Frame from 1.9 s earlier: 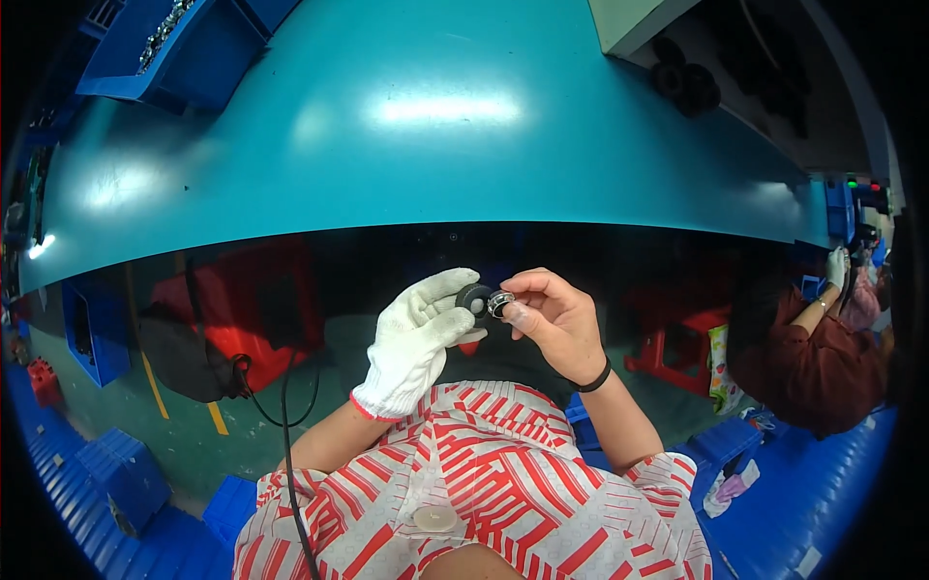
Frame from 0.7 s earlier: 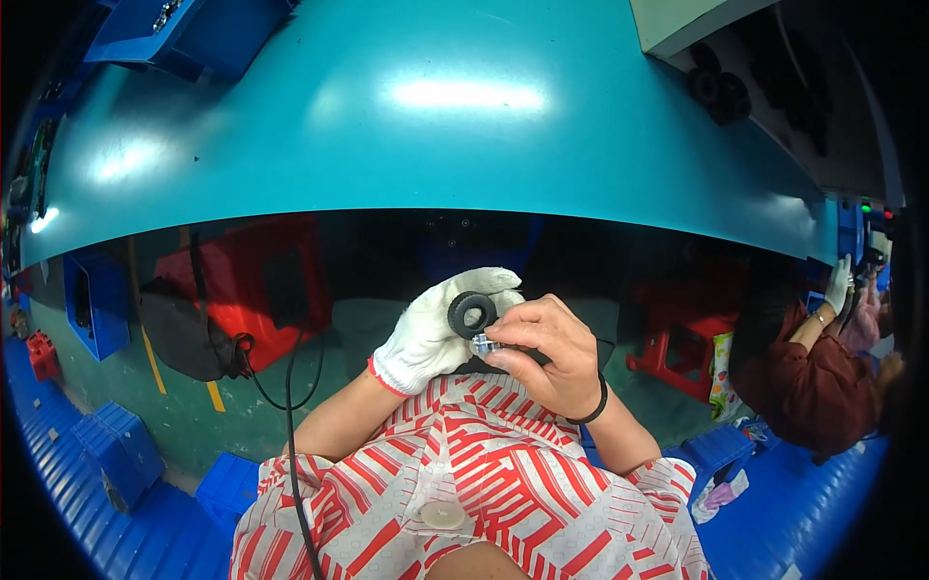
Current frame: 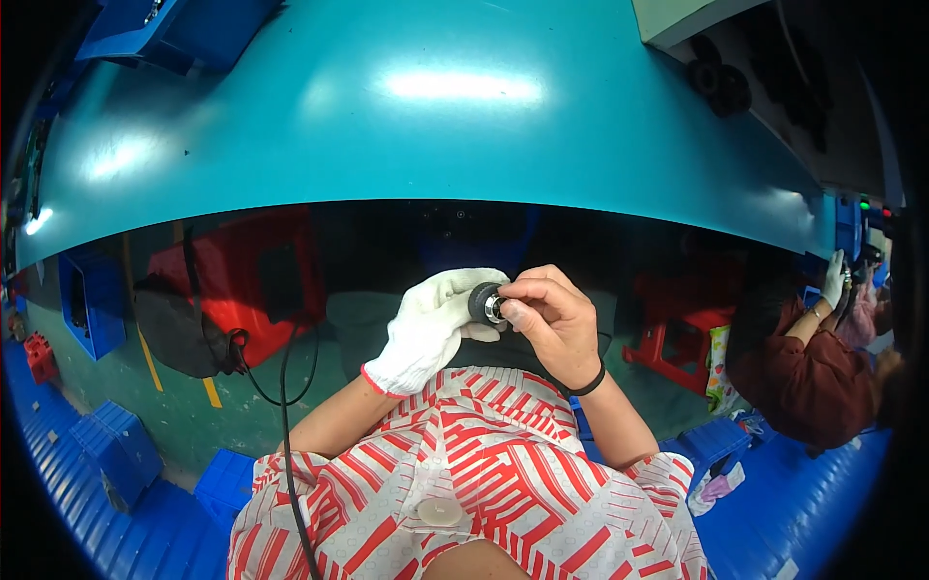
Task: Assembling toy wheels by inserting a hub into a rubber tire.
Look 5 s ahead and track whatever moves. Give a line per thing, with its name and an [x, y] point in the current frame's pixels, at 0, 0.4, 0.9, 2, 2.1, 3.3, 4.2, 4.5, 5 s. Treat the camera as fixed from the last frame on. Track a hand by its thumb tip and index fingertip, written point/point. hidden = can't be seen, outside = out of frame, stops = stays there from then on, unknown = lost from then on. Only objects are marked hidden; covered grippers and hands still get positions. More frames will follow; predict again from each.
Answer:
black rubber tire: [485, 303] [491, 297] [492, 296] [476, 301] [476, 298] [491, 279] [480, 281] [483, 284] [487, 275]
chrome wheel hub: [495, 307] [498, 300] [505, 298] [478, 310] [478, 309] [494, 286] [480, 282] [483, 286] [490, 276]
left hand: [481, 290]/[494, 275] [468, 295]/[489, 277] [473, 305]/[482, 275] [485, 317]/[477, 280] [485, 314]/[478, 281] [481, 297]/[484, 265] [475, 292]/[470, 259] [477, 295]/[468, 255] [473, 295]/[475, 259]
right hand: [509, 307]/[503, 295] [507, 301]/[510, 284] [509, 314]/[511, 284] [498, 317]/[492, 287] [497, 315]/[493, 287] [500, 291]/[500, 266] [485, 314]/[486, 263] [481, 313]/[482, 268] [495, 301]/[495, 281]

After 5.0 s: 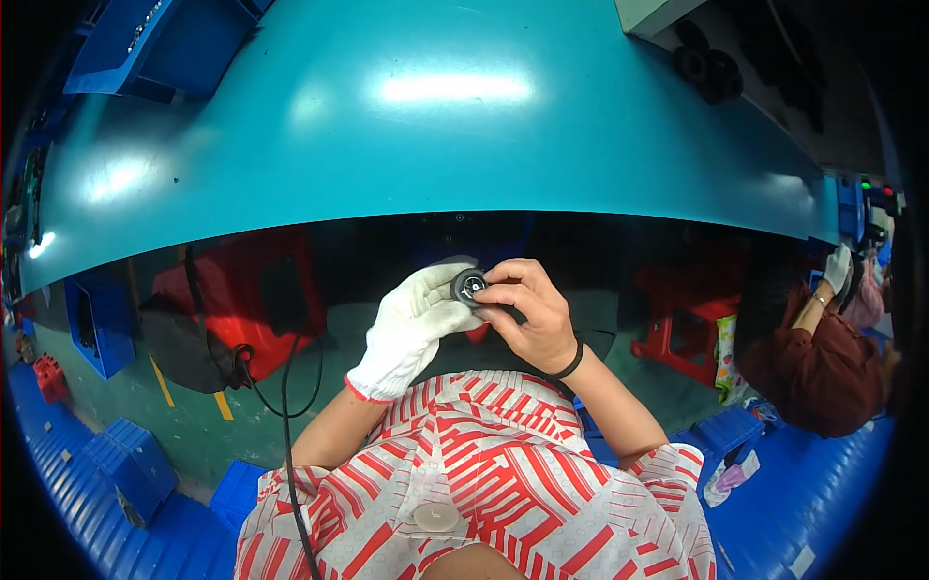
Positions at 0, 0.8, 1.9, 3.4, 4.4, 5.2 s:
black rubber tire: [470, 287] [462, 297] [469, 299] [305, 57] stops
chrome wheel hub: [473, 287] [462, 297] [469, 299] [302, 53] stops
chrome wheel hub: hidden hidden hidden hidden [518, 293] [502, 304]
left hand: [463, 303]/[466, 266] [469, 300]/[470, 266] [473, 305]/[465, 265] [495, 279]/[509, 227] [481, 305]/[490, 254] [487, 315]/[484, 265]
right hand: [488, 308]/[486, 289] [478, 316]/[477, 276] [472, 322]/[472, 271] [519, 316]/[524, 294] [519, 312]/[530, 279] [508, 322]/[516, 295]

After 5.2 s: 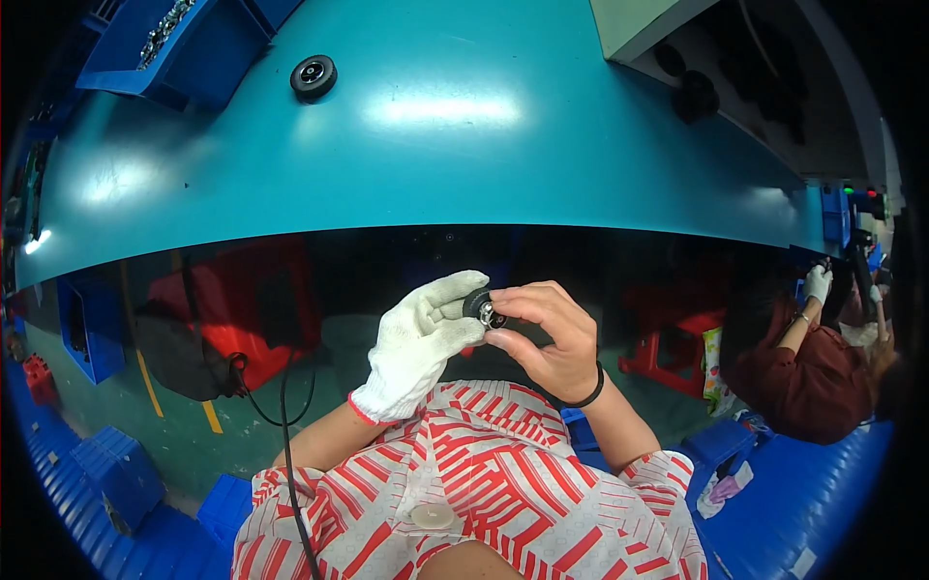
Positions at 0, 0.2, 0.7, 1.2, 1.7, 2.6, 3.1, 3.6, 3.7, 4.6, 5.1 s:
black rubber tire: [479, 306] [475, 307] [478, 306] [468, 309] [467, 298] [466, 307] [460, 307] [462, 313] [462, 314] [467, 315] [469, 310]
chrome wheel hub: [491, 313] [485, 312] [479, 319] [474, 310] [470, 302] [466, 308] [460, 309] [464, 314] stops
left hand: [477, 324]/[474, 277] [480, 329]/[472, 283] [478, 335]/[469, 289] [472, 325]/[466, 285] [471, 306]/[467, 279] [467, 312]/[463, 281] stops
right hand: [497, 331]/[504, 304] [495, 330]/[498, 309] [494, 330]/[489, 290] [490, 318]/[484, 293] [477, 319]/[482, 285] [468, 335]/[473, 286] [462, 332]/[469, 293] [469, 331]/[469, 282] [465, 335]/[465, 289] [466, 330]/[468, 293] [467, 324]/[469, 287]

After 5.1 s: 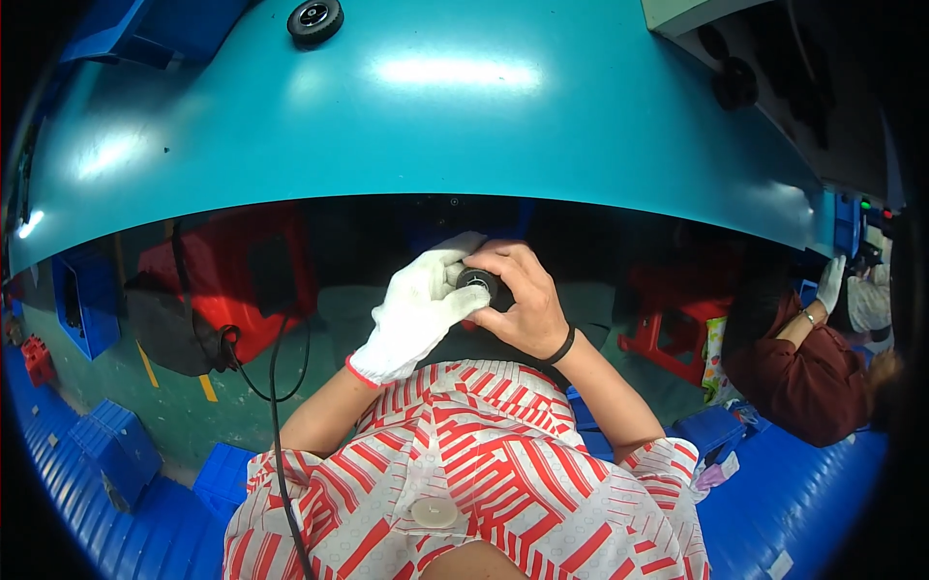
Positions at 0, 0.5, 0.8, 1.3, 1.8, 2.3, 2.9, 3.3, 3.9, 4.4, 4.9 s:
black rubber tire: [478, 286] [489, 282] [486, 282] [434, 115] [380, 57] stops
chrome wheel hub: [478, 287] [489, 284] [486, 284] [434, 114] [379, 53] stops
black rubber tire: hidden hidden hidden hidden [739, 71] [625, 232] [471, 281] [464, 281] [457, 272] [464, 270] [483, 265]
left hand: [480, 294]/[469, 250] [485, 296]/[469, 247] [481, 294]/[469, 251] [465, 277]/[473, 255] [476, 269]/[479, 250] [504, 270]/[506, 236] [439, 288]/[445, 252] [448, 290]/[454, 248] [449, 282]/[457, 248] [458, 274]/[464, 246] [479, 268]/[482, 229]
right hand: [475, 301]/[480, 261] [473, 297]/[493, 255] [488, 304]/[490, 259] [441, 169]/[444, 107] [691, 92]/[709, 91] [632, 246]/[604, 225] [503, 282]/[481, 275] [471, 305]/[488, 261] [550, 86]/[563, 69] outside [553, 255]/[532, 244]

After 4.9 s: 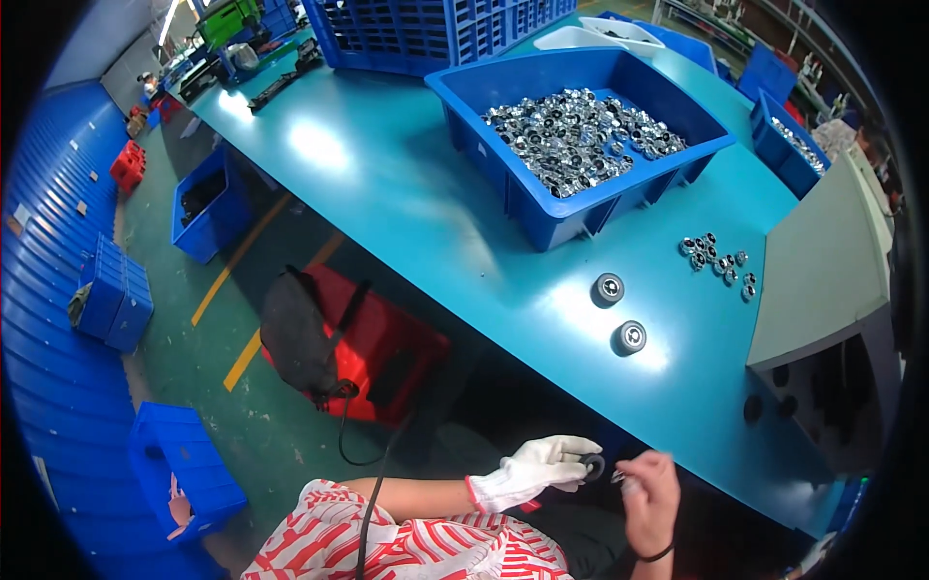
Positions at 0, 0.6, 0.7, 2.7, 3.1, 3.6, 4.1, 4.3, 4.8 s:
black rubber tire: [592, 465] [580, 472] [581, 471] hidden [558, 450] [573, 469] [571, 467] [567, 471] [562, 469]
chrome wheel hub: [618, 477] [585, 476] [588, 474] hidden hidden [562, 469] [556, 471] stops
left hand: [582, 468]/[592, 447] [574, 475]/[584, 453] [574, 476]/[584, 454] [563, 481]/[557, 473] [559, 463]/[557, 446] [556, 464]/[563, 461] [559, 475]/[560, 462] stops
right hand: [636, 475]/[630, 464] [586, 483]/[594, 470] [587, 483]/[595, 468] [555, 487]/[566, 472] [557, 469]/[567, 449] [559, 480]/[573, 460] [555, 491]/[570, 462] [551, 489]/[570, 458] [547, 485]/[568, 462]

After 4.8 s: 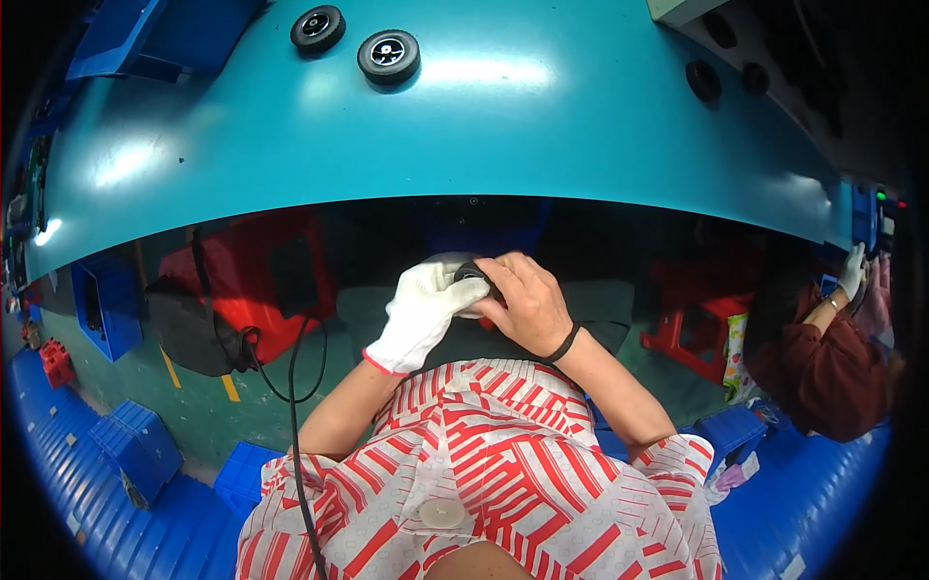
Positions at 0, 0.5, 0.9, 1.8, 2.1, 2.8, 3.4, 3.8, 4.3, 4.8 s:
black rubber tire: [472, 280] [476, 283] [476, 289] [483, 294] [492, 281] [485, 283] [507, 271] [518, 283] [512, 42] [499, 53]
chrome wheel hub: [475, 285] [476, 284] [476, 289] [483, 294] [493, 281] [485, 283] [504, 275] [518, 285] [508, 39] [498, 49]
black rubber tire: [704, 81] [704, 81] [704, 81] [704, 81] [704, 81] [704, 81] [704, 81] [704, 81] [704, 81] [613, 194]
left hand: [479, 280]/[482, 266] [483, 290]/[473, 255] [482, 292]/[474, 278] [489, 300]/[486, 269] [484, 293]/[487, 260] [480, 287]/[477, 255] [443, 255]/[461, 254] [446, 258]/[465, 258] [466, 257]/[471, 237] [493, 268]/[496, 245]
right hand: [482, 299]/[482, 259] [483, 300]/[484, 257] [480, 306]/[479, 266] [483, 315]/[479, 274] [484, 301]/[500, 260] [482, 307]/[488, 260] [530, 283]/[501, 253] [551, 287]/[500, 265] [501, 85]/[525, 44] [643, 188]/[605, 174]

